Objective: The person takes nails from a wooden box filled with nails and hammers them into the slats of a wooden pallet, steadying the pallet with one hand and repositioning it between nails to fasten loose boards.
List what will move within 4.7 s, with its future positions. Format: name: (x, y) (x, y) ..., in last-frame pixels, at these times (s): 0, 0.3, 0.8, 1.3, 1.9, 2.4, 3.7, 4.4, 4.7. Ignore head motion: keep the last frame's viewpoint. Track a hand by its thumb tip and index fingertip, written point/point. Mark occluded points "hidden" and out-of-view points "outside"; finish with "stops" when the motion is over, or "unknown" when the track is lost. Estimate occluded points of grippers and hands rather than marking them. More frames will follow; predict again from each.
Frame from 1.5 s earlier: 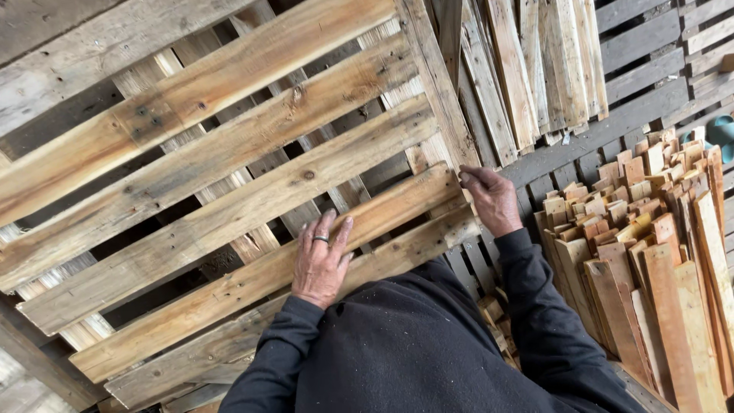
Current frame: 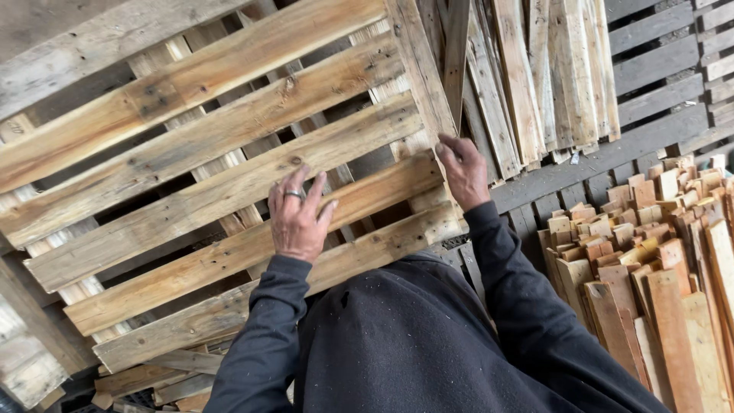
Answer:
pale tan slat with a knot: (229, 193) (229, 186) (229, 195) (230, 205) (239, 155) stops
orange-brown slat: (255, 247) (223, 237) stops
tan slat with dark streaks: (197, 149) (197, 149) (197, 149) (197, 149) (209, 151) (210, 157) (207, 95) stops
golden slat with a dark patch: (151, 99) (151, 99) (151, 99) (151, 99) (151, 99) (151, 99) (141, 99) outside outside
left hand: (337, 205)/(320, 172) (319, 166)/(302, 120) (314, 156)/(298, 113) (308, 154)/(296, 114) (361, 87)/(343, 37) (364, 65)/(352, 13) (318, 23)/outside (223, 166)/(230, 157) (6, 328)/(3, 317)
right hand: (437, 141)/(438, 131) (415, 94)/(418, 92) (409, 87)/(410, 84) (406, 95)/(409, 93) (390, 42)/(398, 31) (388, 37)/(400, 22) outside (287, 192)/(287, 185) (116, 260)/(116, 255)

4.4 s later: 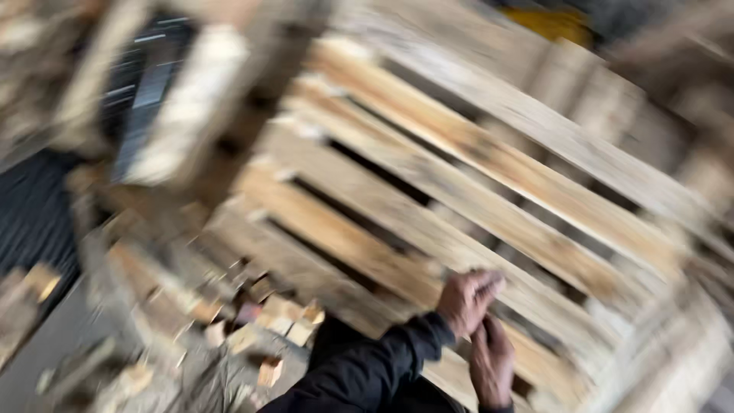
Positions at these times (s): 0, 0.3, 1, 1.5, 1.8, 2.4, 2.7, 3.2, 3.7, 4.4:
handful of nails: hidden hidden hidden hidden hidden hidden (41, 76) (91, 95) (87, 93) (102, 91)
left hand: (500, 287)/(499, 280) (234, 191)/(240, 181) (45, 116)/(44, 112) (64, 117)/(58, 111) (69, 114)/(64, 111) (57, 90)/(69, 88) (33, 58)/(86, 66) (55, 81)/(82, 73) (52, 95)/(55, 77) (82, 69)/(97, 76)
right hand: (477, 324)/(475, 314) (329, 225)/(327, 219) (39, 120)/(5, 96) (51, 114)/(46, 97) (79, 103)/(78, 97) (73, 101)/(72, 94) (35, 98)/(37, 97) outside (58, 94)/(65, 87) (86, 77)/(101, 81)

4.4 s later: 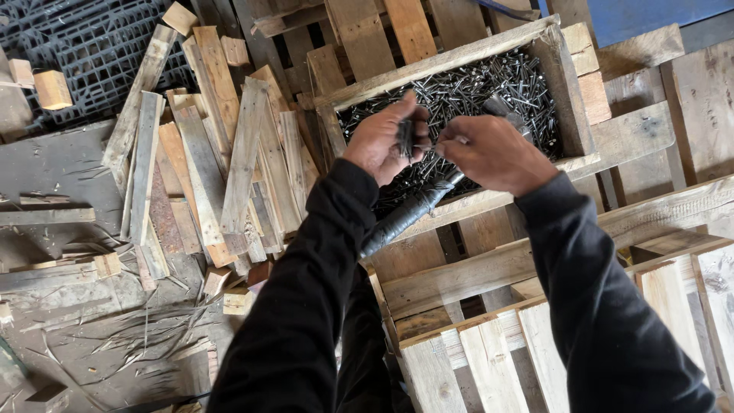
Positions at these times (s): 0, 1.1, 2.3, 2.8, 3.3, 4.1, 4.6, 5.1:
claw hammer: (450, 181) (450, 181) (450, 181) (470, 186) (532, 196) outside outside outside
handful of nails: (406, 138) (408, 166) (386, 260) (380, 194) (360, 251) (541, 373) outside outside
left hand: (408, 97)/(418, 121) (346, 116)/(388, 135) (376, 228)/(392, 248) (356, 158)/(375, 163) (351, 211)/(358, 223) (542, 321)/(562, 347) outside outside
right hand: (432, 147)/(435, 152) (429, 192)/(427, 180) (470, 224)/(461, 237) (406, 216)/(389, 247) (476, 211)/(447, 216) outside outside outside

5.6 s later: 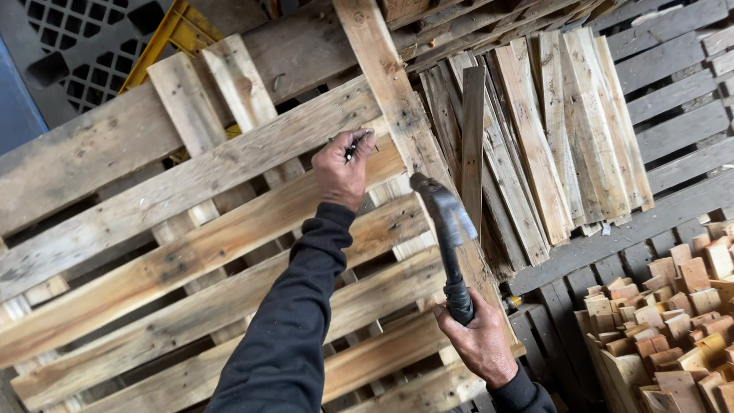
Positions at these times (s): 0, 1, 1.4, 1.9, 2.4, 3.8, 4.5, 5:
claw hammer: (450, 255) (435, 233) (440, 231) (456, 214) (467, 198) (441, 181) (448, 206) (462, 213)
handful of nails: (353, 149) (356, 157) (363, 165) (380, 158) (384, 156) (324, 148) (334, 166) (356, 193)
left hand: (375, 138)/(367, 136) (365, 142)/(359, 147) (371, 146)/(366, 149) (385, 148)/(381, 142) (391, 146)/(389, 136) (328, 136)/(320, 130) (318, 144)/(330, 141) (352, 161)/(355, 164)
right hand: (439, 310)/(450, 308) (440, 277)/(452, 284) (443, 283)/(454, 294) (455, 271)/(459, 277) (457, 250)/(465, 252) (450, 221)/(453, 234) (459, 260)/(461, 264) (464, 267)/(467, 271)

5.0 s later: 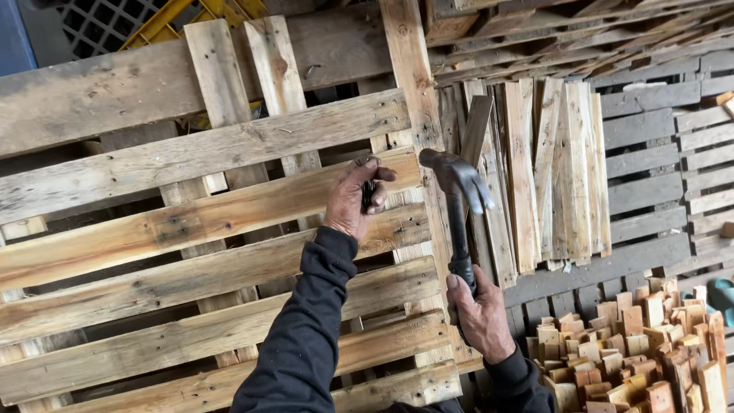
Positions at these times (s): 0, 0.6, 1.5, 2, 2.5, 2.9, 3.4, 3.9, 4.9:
claw hammer: (458, 229) (439, 243) (444, 237) (474, 216) (515, 215) (462, 228) (439, 237) (416, 292) (432, 297)
handful of nails: (368, 193) (380, 196) (388, 182) (352, 144) (351, 141) (344, 142) (343, 144) (349, 199) (369, 246)
left hand: (372, 163)/(374, 167) (383, 170)/(382, 178) (408, 170)/(411, 170) (358, 121)/(355, 124) (355, 125)/(349, 125) (350, 121)/(351, 117) (351, 132)/(343, 126) (345, 171)/(350, 183) (365, 227)/(376, 234)
right hand: (450, 278)/(451, 282) (440, 284)/(443, 287) (446, 287)/(454, 296) (478, 270)/(474, 279) (514, 274)/(493, 283) (455, 272)/(460, 268) (438, 286)/(440, 281) (409, 347)/(409, 335) (420, 335)/(417, 347)

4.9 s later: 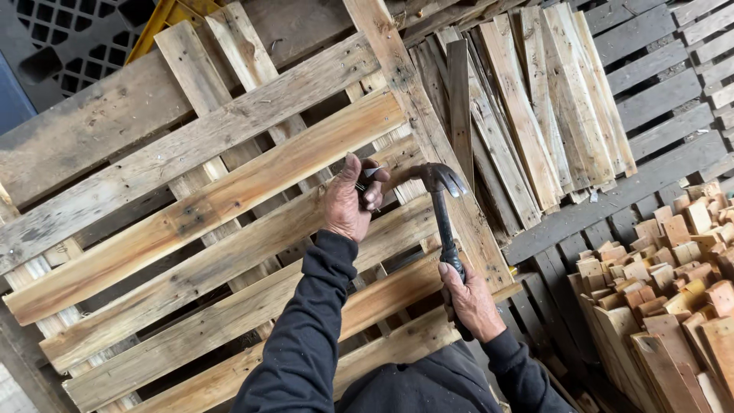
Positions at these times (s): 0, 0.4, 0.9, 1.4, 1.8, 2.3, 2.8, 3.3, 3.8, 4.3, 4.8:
claw hammer: (444, 227) (444, 233) (456, 225) (444, 225) (461, 224) (451, 220) (453, 203) (513, 168) (700, 197) outside (663, 195)
handful of nails: (365, 184) (366, 147) (386, 159) (386, 155) (391, 151) (385, 150) (397, 155) (390, 149) (354, 140) (357, 144) (361, 140)
left hand: (356, 165)/(369, 171) (385, 138)/(385, 140) (390, 145)/(386, 139) (395, 144)/(388, 136) (394, 141)/(390, 137) (400, 137)/(396, 133) (411, 140)/(408, 136) (403, 131)/(399, 130) (356, 119)/(349, 114) (355, 126)/(350, 118) (361, 117)/(355, 103)
right hand: (440, 265)/(442, 280) (447, 273)/(453, 278) (458, 263)/(460, 276) (456, 268)/(466, 274) (458, 265)/(465, 266) (451, 263)/(455, 267) (460, 248)/(469, 258) (496, 232)/(489, 232) (662, 229)/(610, 199) outside/(680, 174) (563, 231)/(525, 202)

